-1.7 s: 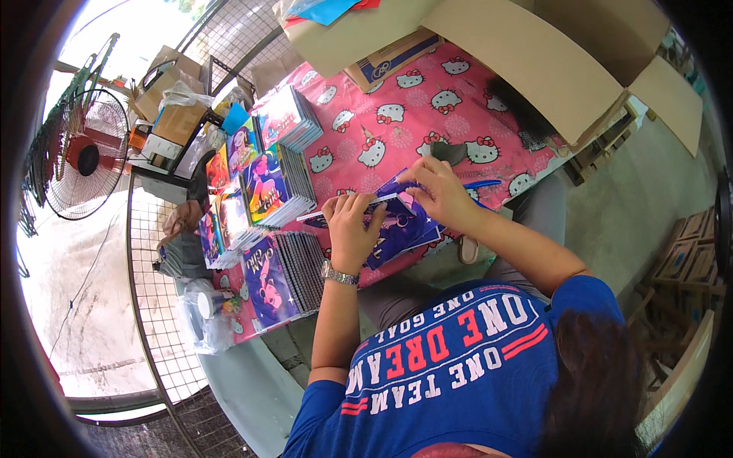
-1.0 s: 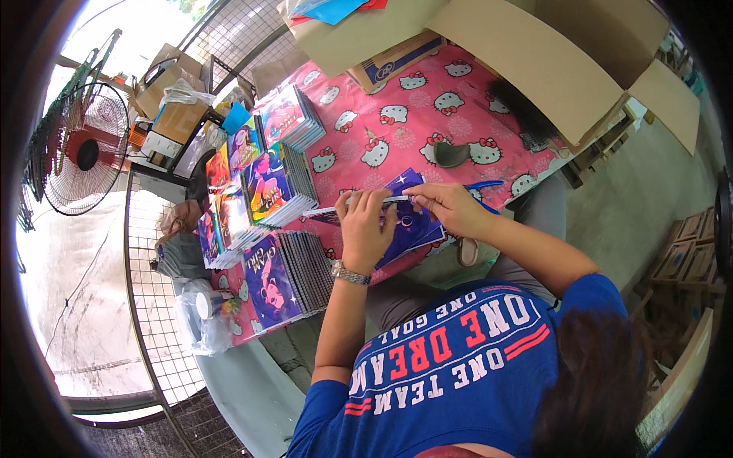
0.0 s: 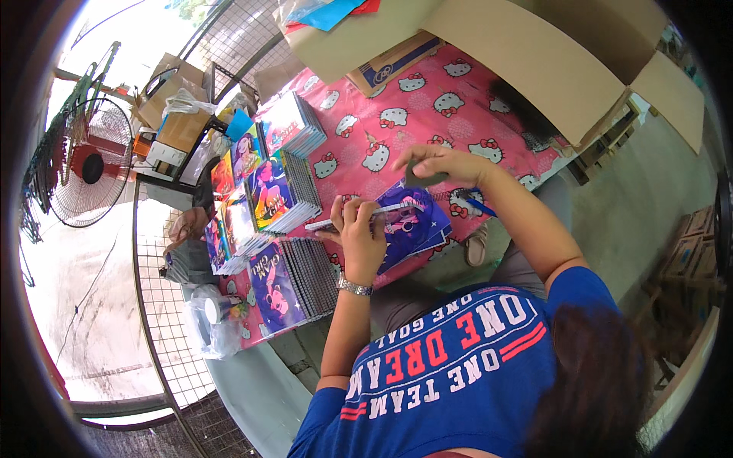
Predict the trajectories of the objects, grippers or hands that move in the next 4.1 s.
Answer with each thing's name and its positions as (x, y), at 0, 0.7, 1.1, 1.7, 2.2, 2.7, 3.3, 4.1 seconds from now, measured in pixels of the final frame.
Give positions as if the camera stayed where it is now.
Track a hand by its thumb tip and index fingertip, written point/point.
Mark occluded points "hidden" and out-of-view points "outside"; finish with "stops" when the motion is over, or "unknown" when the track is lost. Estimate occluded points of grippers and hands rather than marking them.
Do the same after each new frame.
purple Glam Girl notebook: (372, 219) (384, 225) (381, 226) (389, 224) (393, 223) (391, 221) (395, 206) (394, 194)
dark gray rubber pad: (424, 175) (423, 204) (416, 204) (401, 200) (398, 201) (363, 202) (432, 150) (448, 148)
blue-handled pliers: (472, 200) (472, 200) (472, 200) (472, 200) (472, 200) (472, 200) (472, 200) (374, 231)
black spiral binding coil: (441, 199) (459, 228) (458, 233) (452, 224) (434, 221) (387, 222) (389, 193) (372, 181)
left hand: (381, 219)/(375, 209) (402, 230)/(387, 212) (403, 232)/(385, 216) (390, 229)/(378, 215) (379, 226)/(368, 212) (359, 222)/(354, 208) (355, 213)/(350, 205) (351, 216)/(348, 211)
right hand: (418, 175)/(412, 177) (404, 213)/(404, 213) (396, 217)/(396, 214) (387, 200)/(383, 205) (382, 212)/(380, 209) (357, 205)/(355, 206) (422, 164)/(426, 148) (385, 246)/(379, 214)

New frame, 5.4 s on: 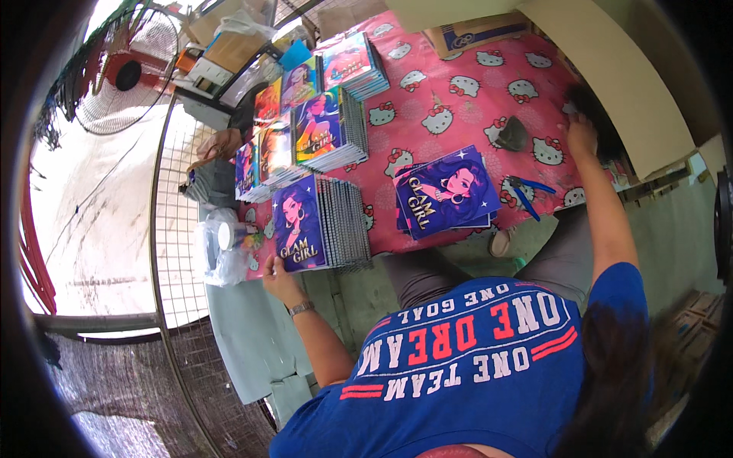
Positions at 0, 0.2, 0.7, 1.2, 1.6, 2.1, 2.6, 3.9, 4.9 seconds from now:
purple Glam Girl notebook: (447, 191) (447, 191) (462, 190) (470, 176) (446, 180) (458, 185) (460, 184) (457, 193) (463, 195)
dark gray rubber pad: (512, 135) (512, 135) (512, 135) (512, 135) (512, 135) (512, 135) (512, 135) (485, 189) (472, 183)
black spiral binding coil: (318, 221) (339, 216) stops
black spiral binding coil: hidden hidden (572, 121) (574, 115) (510, 177) (489, 189) (496, 208) (507, 222) (517, 215)
left hand: (275, 256)/(270, 253) (323, 197)/(319, 185) (441, 161)/(440, 150) (436, 186)/(441, 175) (457, 186)/(454, 175) (456, 185)/(456, 172) (465, 194)/(464, 180) (463, 216)/(448, 191) (446, 198)/(433, 178)
right hand: (563, 122)/(570, 114) (567, 113)/(568, 105) (560, 93)/(553, 87) (576, 113)/(576, 103) (497, 173)/(487, 161) (480, 191)/(477, 177) (481, 152)/(479, 142) (471, 194)/(457, 189) (468, 185)/(449, 182)

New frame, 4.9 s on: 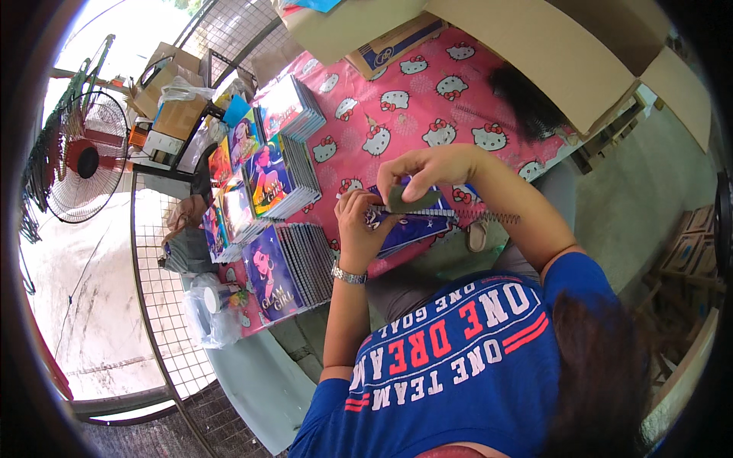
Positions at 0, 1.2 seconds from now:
dark gray rubber pad: (410, 198) (425, 141)
black spiral binding coil: (464, 214) (397, 205)
left hand: (399, 216)/(380, 202) (380, 208)/(368, 199)
right hand: (406, 201)/(391, 203) (393, 210)/(392, 199)

